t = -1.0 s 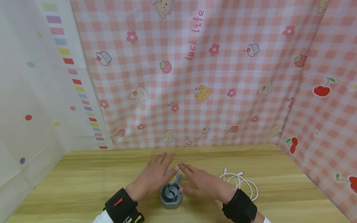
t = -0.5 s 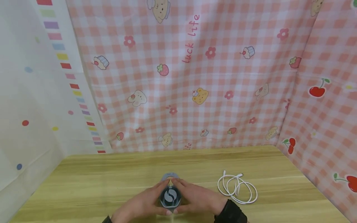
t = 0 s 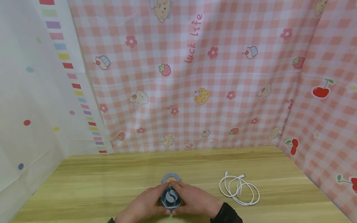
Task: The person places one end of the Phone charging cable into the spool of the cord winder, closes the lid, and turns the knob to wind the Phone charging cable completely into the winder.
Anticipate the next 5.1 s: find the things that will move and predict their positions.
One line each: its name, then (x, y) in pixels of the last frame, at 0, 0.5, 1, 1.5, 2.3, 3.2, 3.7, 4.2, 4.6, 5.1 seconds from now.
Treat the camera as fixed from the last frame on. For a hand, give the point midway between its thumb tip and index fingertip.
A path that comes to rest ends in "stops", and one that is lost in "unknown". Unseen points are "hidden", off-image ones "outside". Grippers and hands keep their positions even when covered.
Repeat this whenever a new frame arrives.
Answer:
grey hexagonal cord winder: (171, 196) (175, 192) (180, 176) (190, 185) (187, 193) (188, 192) (188, 195) (187, 193) (182, 187) (183, 187)
left hand: (173, 192) (176, 189) (173, 172) (177, 174) (182, 181) (183, 182) (183, 185) (182, 183) (176, 177) (176, 178)
right hand: (170, 191) (174, 187) (180, 174) (189, 181) (188, 189) (185, 190) (187, 191) (184, 189) (181, 182) (181, 182)

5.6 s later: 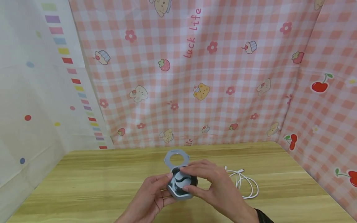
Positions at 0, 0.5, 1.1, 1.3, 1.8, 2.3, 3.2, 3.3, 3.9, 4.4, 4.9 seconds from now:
grey hexagonal cord winder: (182, 181) (181, 179) (180, 179) (178, 177) (176, 178) (172, 185) (173, 192) (173, 192) (178, 193) stops
left hand: (176, 172) (175, 171) (174, 171) (172, 169) (172, 175) (170, 188) (171, 194) (171, 194) (208, 178) (220, 174) (224, 170)
right hand: (181, 176) (179, 176) (178, 177) (177, 175) (174, 177) (171, 186) (172, 192) (172, 192) (220, 166) (238, 170) (233, 174)

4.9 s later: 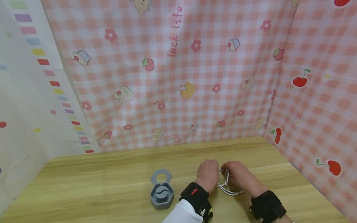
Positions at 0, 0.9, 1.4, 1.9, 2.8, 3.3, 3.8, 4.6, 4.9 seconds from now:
white phone charging cable: (227, 183) (228, 191) (229, 188) (229, 185) (225, 183) (231, 177) (230, 182) (238, 185) (245, 188)
left hand: (212, 167) (214, 177) (213, 171) (214, 161) (200, 149) (175, 131) (154, 127) (178, 139) (189, 146)
right hand: (221, 171) (225, 175) (223, 168) (224, 167) (237, 156) (276, 153) (297, 160) (253, 182) (249, 165)

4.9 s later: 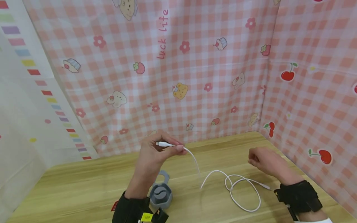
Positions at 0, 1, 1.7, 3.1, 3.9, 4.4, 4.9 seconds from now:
white phone charging cable: (227, 179) (170, 152) (173, 162) (165, 151) (162, 162) (166, 167) (161, 160)
left hand: (180, 145) (156, 152) (172, 164) (127, 159) (140, 167) (156, 172) (132, 164)
right hand: (243, 160) (183, 151) (180, 159) (201, 150) (184, 161) (177, 166) (190, 159)

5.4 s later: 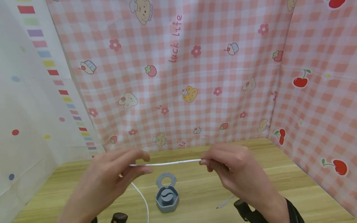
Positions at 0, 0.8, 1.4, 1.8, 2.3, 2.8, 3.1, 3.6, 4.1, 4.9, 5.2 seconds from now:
white phone charging cable: (170, 164) (164, 152) (185, 172) (178, 151) (186, 175) (180, 160) (187, 172) (181, 154) (181, 201) (194, 175) (194, 160)
left hand: (153, 166) (126, 151) (178, 173) (147, 160) (178, 175) (156, 162) (179, 172) (139, 155) (166, 162) (181, 171) (174, 164)
right hand: (199, 162) (207, 158) (190, 174) (216, 159) (191, 175) (206, 162) (191, 176) (225, 157) (198, 186) (194, 174) (209, 159)

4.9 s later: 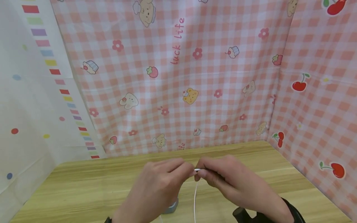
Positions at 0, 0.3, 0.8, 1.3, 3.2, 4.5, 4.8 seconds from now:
grey hexagonal cord winder: (171, 207) (171, 207) (171, 207) (171, 207) (171, 207) (159, 198) (160, 198)
white phone charging cable: (196, 175) (197, 160) (197, 170) (201, 146) (207, 186) (212, 188) (210, 188)
left hand: (183, 172) (177, 164) (185, 170) (158, 155) (155, 191) (156, 197) (168, 191)
right hand: (196, 175) (211, 160) (201, 168) (228, 150) (166, 187) (173, 189) (175, 190)

